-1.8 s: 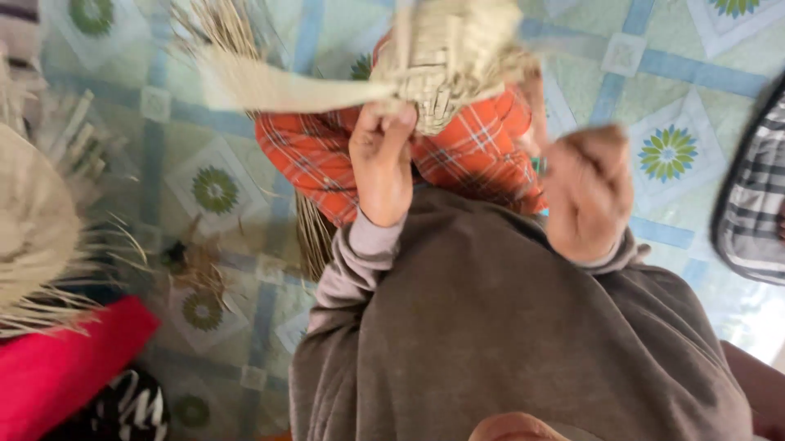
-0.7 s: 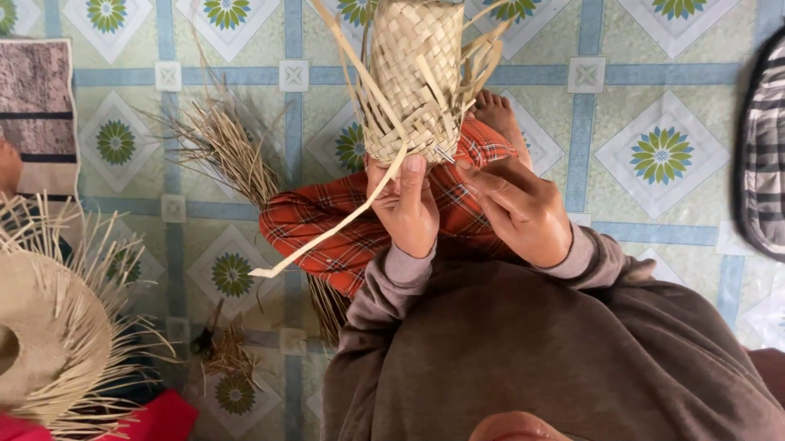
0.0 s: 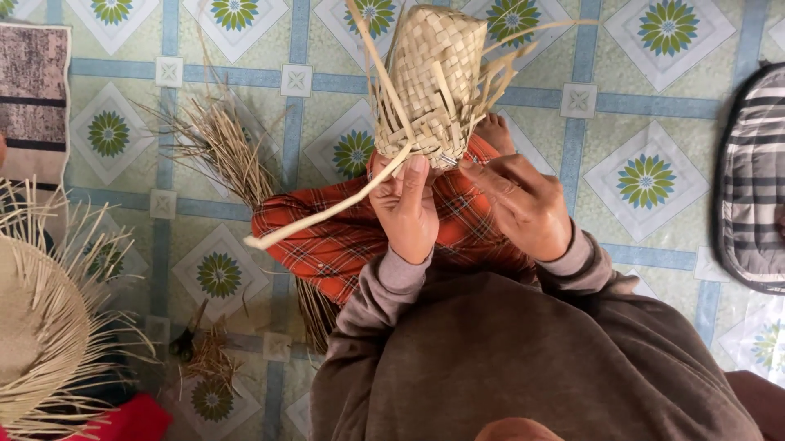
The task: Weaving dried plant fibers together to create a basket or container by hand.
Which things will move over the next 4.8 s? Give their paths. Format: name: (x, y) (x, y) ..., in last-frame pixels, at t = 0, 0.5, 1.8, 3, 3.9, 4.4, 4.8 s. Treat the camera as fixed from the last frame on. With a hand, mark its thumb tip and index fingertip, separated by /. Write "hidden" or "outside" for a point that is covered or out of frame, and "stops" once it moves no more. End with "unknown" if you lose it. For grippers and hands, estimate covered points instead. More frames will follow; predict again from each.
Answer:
small woven straw basket: (429, 86) (427, 86) (446, 79) stops
left hand: (419, 165)/(408, 164) (419, 162)/(409, 162) (452, 154)/(410, 130) (459, 154)/(419, 121) (443, 155)/(418, 162) (445, 156)/(419, 173) (438, 150)/(416, 133)
right hand: (483, 175)/(461, 160) (480, 187)/(464, 168) (480, 183)/(471, 169) (475, 182)/(465, 162) (480, 190)/(472, 172) stops

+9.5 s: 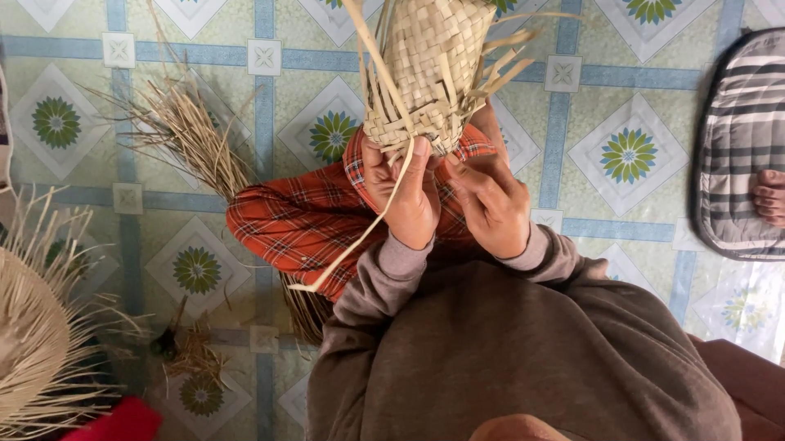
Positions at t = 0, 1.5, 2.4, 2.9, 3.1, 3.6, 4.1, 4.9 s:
small woven straw basket: (427, 74) (424, 74) (416, 152) (406, 151) (405, 148) (408, 145) (406, 145) (415, 148)
metal weaving awl with wooden handle: (448, 156) (446, 158) (450, 162) (434, 169) (426, 159) (423, 161) (417, 168) (429, 147)
left hand: (427, 140)/(394, 124) (416, 138)/(389, 127) (392, 186)/(367, 143) (397, 193)/(387, 182) (395, 190)/(389, 174) (388, 190)/(388, 175) (388, 190)/(387, 177) (388, 184)/(380, 174)
right hand: (454, 175)/(445, 155) (456, 180)/(448, 159) (422, 163)/(422, 153) (413, 160)/(412, 156) (415, 161)/(409, 157) (412, 165)/(411, 162) (409, 169)/(410, 166) (443, 160)/(424, 141)

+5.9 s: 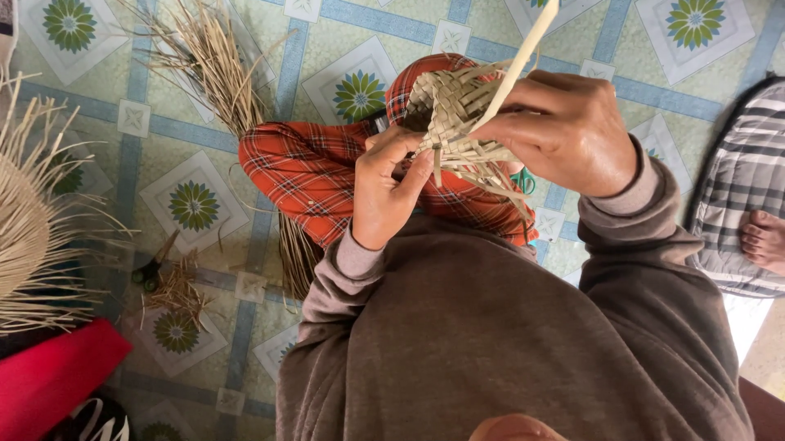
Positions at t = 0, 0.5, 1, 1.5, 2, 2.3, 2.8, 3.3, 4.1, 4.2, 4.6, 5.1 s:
small woven straw basket: (469, 118) (472, 118) (472, 119) (447, 57) (432, 64) (422, 60) (406, 54) (411, 56) (406, 58) (407, 56) (416, 56) (422, 65)
metal weaving awl with wooden handle: (505, 121) (516, 126) (545, 101) (491, 168) (500, 142) (480, 168) (452, 139) (481, 175) (459, 155) (460, 155) (474, 163) (477, 170)
left hand: (435, 157)/(438, 150) (436, 155)/(435, 151) (429, 142)/(428, 138) (428, 138)/(415, 123) (425, 128)/(415, 147) (407, 134)/(403, 119) (405, 142)/(387, 115) (406, 142)/(400, 127) (413, 134)/(405, 117) (413, 136)/(407, 122) (418, 141)/(395, 108) (417, 140)/(399, 109)
right hand: (491, 126)/(479, 129) (494, 124)/(483, 124) (513, 102)/(512, 104) (434, 142)/(449, 128) (447, 121)/(462, 113) (483, 172)/(466, 162) (472, 148)/(441, 132) (433, 140)/(425, 127) (428, 127)/(426, 130) (426, 128)/(426, 129) (440, 127)/(430, 129) (450, 132)/(429, 127)

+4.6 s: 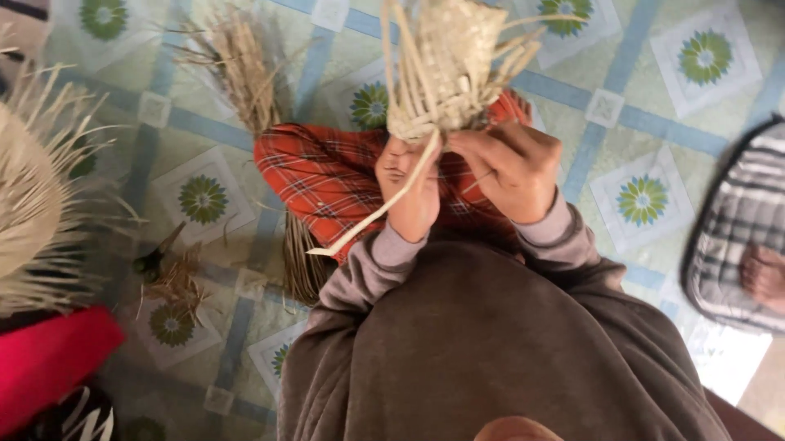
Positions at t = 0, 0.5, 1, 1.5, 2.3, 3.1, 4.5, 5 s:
small woven straw basket: (444, 67) (449, 76) (457, 85) (485, 112) (477, 131) (483, 129) (484, 145) (483, 147)
metal weaving awl with wooden handle: (493, 173) (496, 179) (505, 176) (569, 158) (545, 141) (561, 151) (537, 151) (538, 147)
left hand: (437, 148)/(417, 116) (435, 148)/(420, 117) (435, 157)/(425, 127) (435, 149)/(440, 148) (432, 176)/(441, 154) (438, 158)/(432, 158) (449, 170)/(446, 166) (450, 171)/(448, 170)
right hand: (463, 136)/(453, 136) (472, 141)/(453, 135) (470, 143)/(470, 141) (572, 175)/(542, 123) (496, 129)/(487, 124) (518, 146)/(518, 145) (505, 148)/(499, 149) (509, 147)/(493, 147)

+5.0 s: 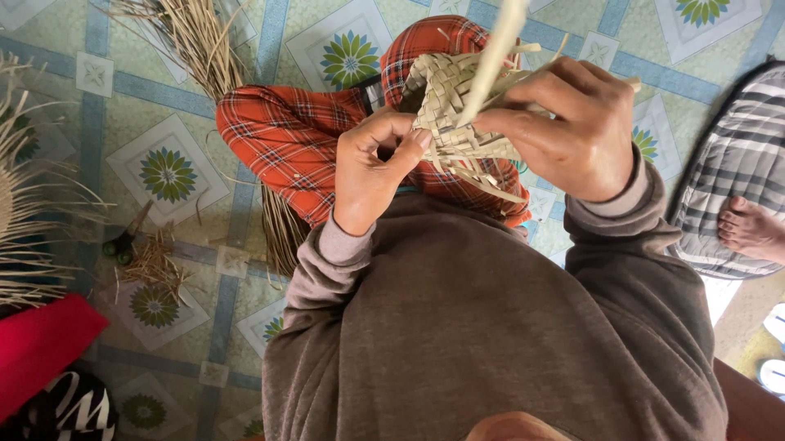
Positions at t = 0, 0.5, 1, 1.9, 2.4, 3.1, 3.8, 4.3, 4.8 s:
small woven straw basket: (466, 108) (465, 108) (468, 108) (476, 112) (474, 111) (472, 112) (474, 111) (474, 112) (425, 44)
metal weaving awl with wooden handle: (530, 108) (533, 111) (535, 110) (545, 114) (549, 120) (536, 104) (535, 102) (563, 92) (450, 143)
left hand: (429, 139)/(426, 137) (430, 141)/(427, 137) (430, 142)/(429, 135) (438, 144)/(432, 147) (437, 144)/(434, 140) (437, 145)/(438, 140) (435, 142)/(441, 137) (427, 142)/(434, 132) (405, 122)/(398, 100)
right hand: (496, 108)/(478, 109) (496, 108)/(484, 113) (495, 105)/(478, 109) (503, 111)/(494, 112) (501, 112)/(494, 115) (496, 104)/(479, 112) (497, 106)/(478, 112) (507, 83)/(506, 90) (461, 165)/(452, 141)

